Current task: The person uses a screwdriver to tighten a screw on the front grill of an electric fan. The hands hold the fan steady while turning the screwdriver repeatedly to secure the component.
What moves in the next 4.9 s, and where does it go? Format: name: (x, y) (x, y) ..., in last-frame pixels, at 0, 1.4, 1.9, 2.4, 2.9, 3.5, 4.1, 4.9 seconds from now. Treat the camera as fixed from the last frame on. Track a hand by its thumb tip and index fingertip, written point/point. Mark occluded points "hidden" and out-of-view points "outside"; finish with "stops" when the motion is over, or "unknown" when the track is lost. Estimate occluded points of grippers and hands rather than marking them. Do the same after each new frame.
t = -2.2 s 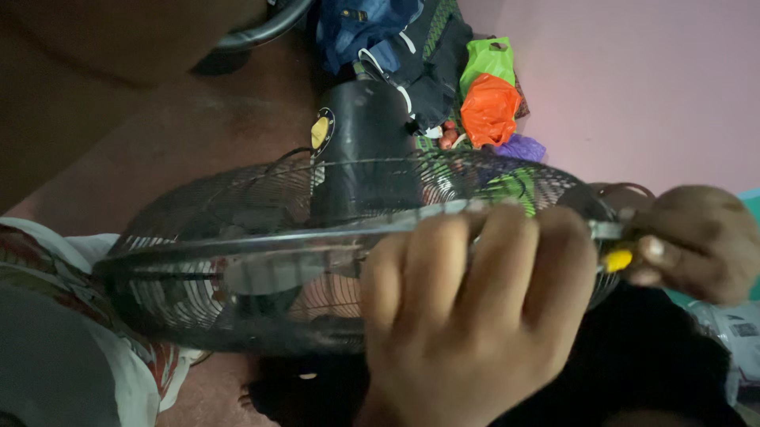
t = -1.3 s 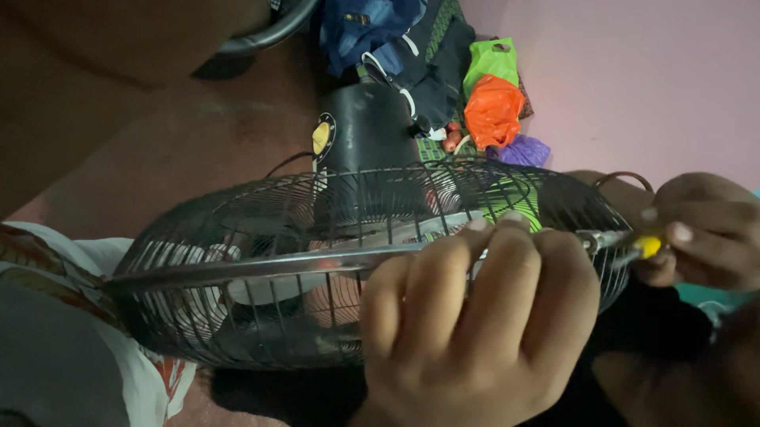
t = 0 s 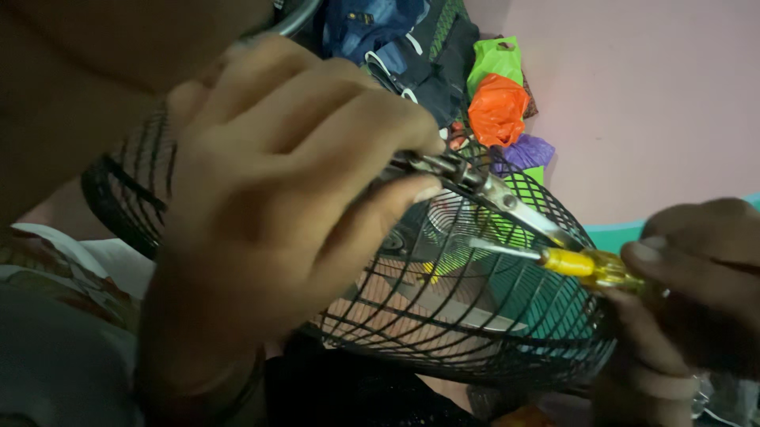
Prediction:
yellow-handled screwdriver: (577, 264) (594, 242) (587, 247) (596, 255) (585, 264) (564, 241) (567, 254) (545, 263)
black electric fan with wire grill: (356, 231) (304, 253) (291, 267) (305, 250) (294, 211) (233, 162) (269, 121) (292, 141)
left hand: (434, 176)/(416, 140) (416, 190)/(405, 169) (414, 191)/(402, 175) (408, 193)/(409, 167) (387, 187)/(392, 158) (357, 166)/(361, 122) (363, 159)/(370, 112) (357, 165)/(376, 129)
right hand: (606, 268)/(647, 227) (618, 270)/(653, 266) (612, 260)/(644, 248) (605, 280)/(656, 270) (593, 285)/(647, 263) (585, 259)/(630, 238) (592, 243)/(617, 275) (568, 267)/(590, 308)

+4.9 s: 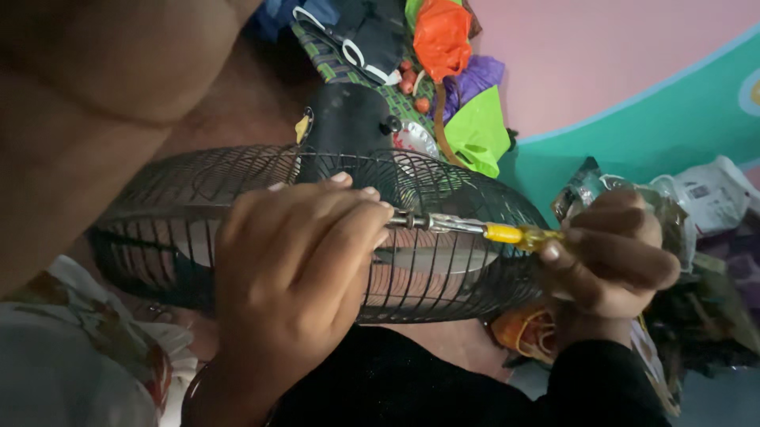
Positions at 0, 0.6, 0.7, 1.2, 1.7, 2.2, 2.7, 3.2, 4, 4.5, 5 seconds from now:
yellow-handled screwdriver: (511, 235) (504, 225) (503, 221) (498, 223) (498, 228) (498, 214) (501, 235) (492, 231) (496, 245) (503, 247) (497, 242)
black electric fan with wire grill: (327, 228) (333, 258) (334, 257) (328, 257) (320, 247) (337, 246) (340, 244) (349, 243) (360, 236) (345, 246) (343, 246)
left hand: (372, 229)/(381, 206) (381, 226)/(375, 210) (381, 229)/(373, 211) (381, 220)/(373, 206) (375, 214)/(371, 202) (361, 232)/(375, 215) (356, 229)/(369, 220) (373, 214)/(378, 206) (356, 210)/(360, 212) (360, 235)/(366, 224) (356, 227)/(369, 218)
right hand: (527, 233)/(545, 262) (521, 223)/(538, 249) (530, 220)/(541, 244) (506, 240)/(536, 220) (525, 241)/(543, 236) (539, 245)/(533, 201) (544, 203)/(547, 211) (526, 248)/(525, 205) (530, 252)/(542, 241) (542, 253)/(561, 251) (516, 244)/(519, 218)

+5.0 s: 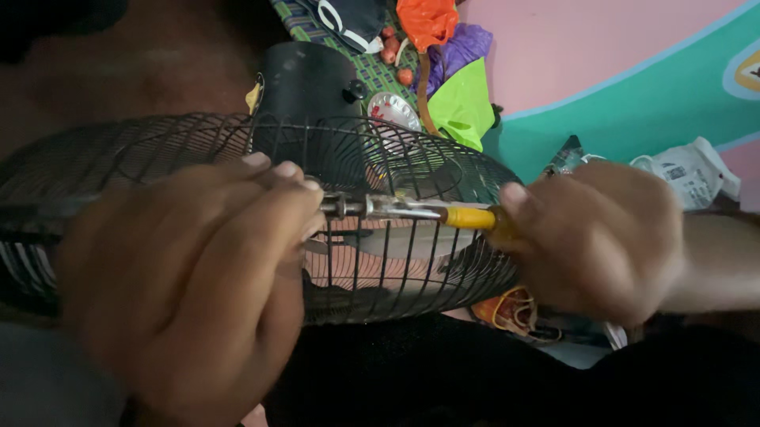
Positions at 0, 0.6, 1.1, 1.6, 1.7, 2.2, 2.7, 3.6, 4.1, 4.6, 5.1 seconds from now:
yellow-handled screwdriver: (477, 218) (493, 198) (492, 228) (473, 198) (474, 197) (468, 184) (472, 191) (476, 195) (466, 197) (490, 186) (469, 189)
black electric fan with wire grill: (271, 216) (226, 210) (208, 209) (203, 210) (203, 211) (198, 210) (196, 211) (196, 212) (197, 212) (207, 211) (208, 215)
left hand: (291, 192)/(307, 179) (299, 205)/(303, 189) (313, 194)/(297, 176) (290, 189)/(281, 173) (291, 189)/(282, 172) (302, 199)/(286, 183) (296, 190)/(288, 187) (306, 189)/(285, 168) (313, 186)/(286, 170) (343, 194)/(321, 186) (339, 183)/(317, 182)
right hand: (500, 222)/(505, 189) (513, 186)/(533, 160) (503, 214)/(540, 217) (493, 225)/(468, 199) (501, 215)/(481, 200) (454, 198)/(481, 139) (484, 193)/(498, 172) (490, 182)/(507, 172) (491, 229)/(481, 200) (511, 205)/(508, 200) (477, 211)/(494, 174)

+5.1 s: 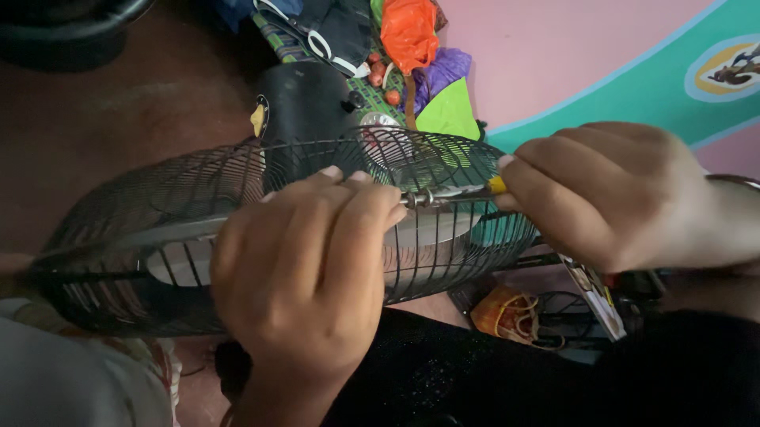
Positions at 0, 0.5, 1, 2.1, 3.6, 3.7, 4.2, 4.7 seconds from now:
yellow-handled screwdriver: (499, 185) (496, 192) hidden (497, 211) (504, 208) (502, 206) (517, 218) (526, 218)
black electric fan with wire grill: (291, 221) (270, 229) (259, 238) (322, 257) (337, 237) (336, 234) (344, 227) (366, 233)
left hand: (400, 185)/(385, 186) (402, 196)/(415, 161) (453, 188)/(440, 205) (478, 227)/(452, 216) (439, 196)/(415, 206) (439, 190)/(408, 206) (443, 189)/(401, 206) (435, 193)/(399, 208)
right hand: (505, 205)/(523, 170) (508, 212)/(518, 174) (495, 188)/(515, 172) (559, 223)/(516, 197) (539, 203)/(522, 191) (540, 204)/(523, 187) (548, 230)/(521, 188) (541, 246)/(549, 194)

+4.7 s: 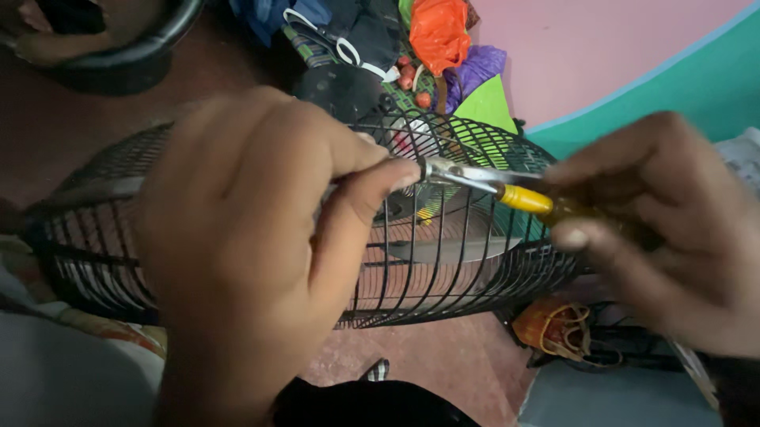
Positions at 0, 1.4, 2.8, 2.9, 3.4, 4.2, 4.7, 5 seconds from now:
yellow-handled screwdriver: (537, 204) (515, 222) (537, 189) (537, 190) (537, 196) (546, 187) (559, 189) (558, 194)
black electric fan with wire grill: (306, 211) (332, 208) (274, 192) (271, 186) (247, 180) (222, 174) (219, 168) (226, 177)
left hand: (398, 163)/(345, 178) (417, 162)/(356, 165) (421, 188)/(363, 165) (419, 186)/(355, 161) (424, 176)/(360, 161) (414, 150)/(355, 163) (419, 138)/(348, 148) (428, 155)/(354, 170)
right hand: (557, 238)/(564, 173) (529, 231)/(555, 227) (554, 209)/(561, 181) (567, 212)/(559, 177) (556, 202)/(554, 171) (564, 214)/(556, 173) (584, 228)/(566, 183) (582, 233)/(565, 190)

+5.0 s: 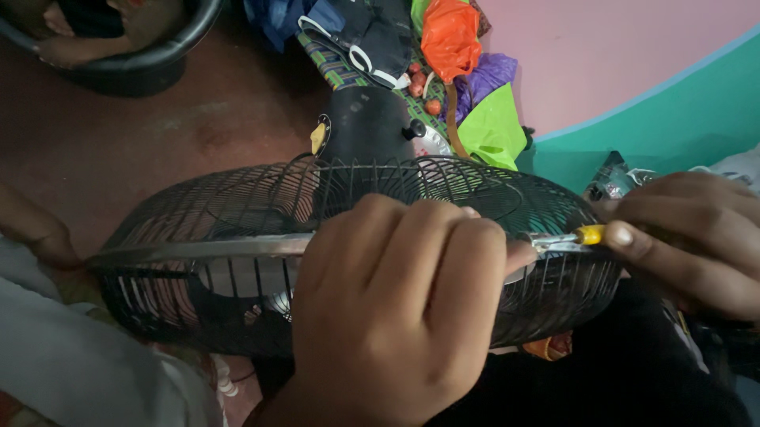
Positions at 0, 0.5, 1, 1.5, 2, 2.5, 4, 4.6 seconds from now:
yellow-handled screwdriver: (594, 235) (578, 236) (582, 240) (584, 234) (586, 229) (575, 215) (603, 220) (615, 226)
black electric fan with wire grill: (359, 247) (347, 260) (345, 263) (341, 254) (349, 261) (351, 260) (377, 267) (371, 268)
left hand: (537, 239)/(473, 248) (520, 250)/(472, 256) (527, 260)/(478, 267) (528, 247)/(484, 248) (557, 258)/(485, 249) (533, 245)/(496, 235) (498, 235)/(509, 239) (482, 244)/(496, 250)
right hand: (613, 269)/(604, 235) (592, 247)/(602, 223) (597, 238)/(605, 222) (587, 233)/(598, 220) (586, 227)/(602, 220) (596, 216)/(591, 196) (604, 242)/(626, 227) (608, 251)/(637, 225)

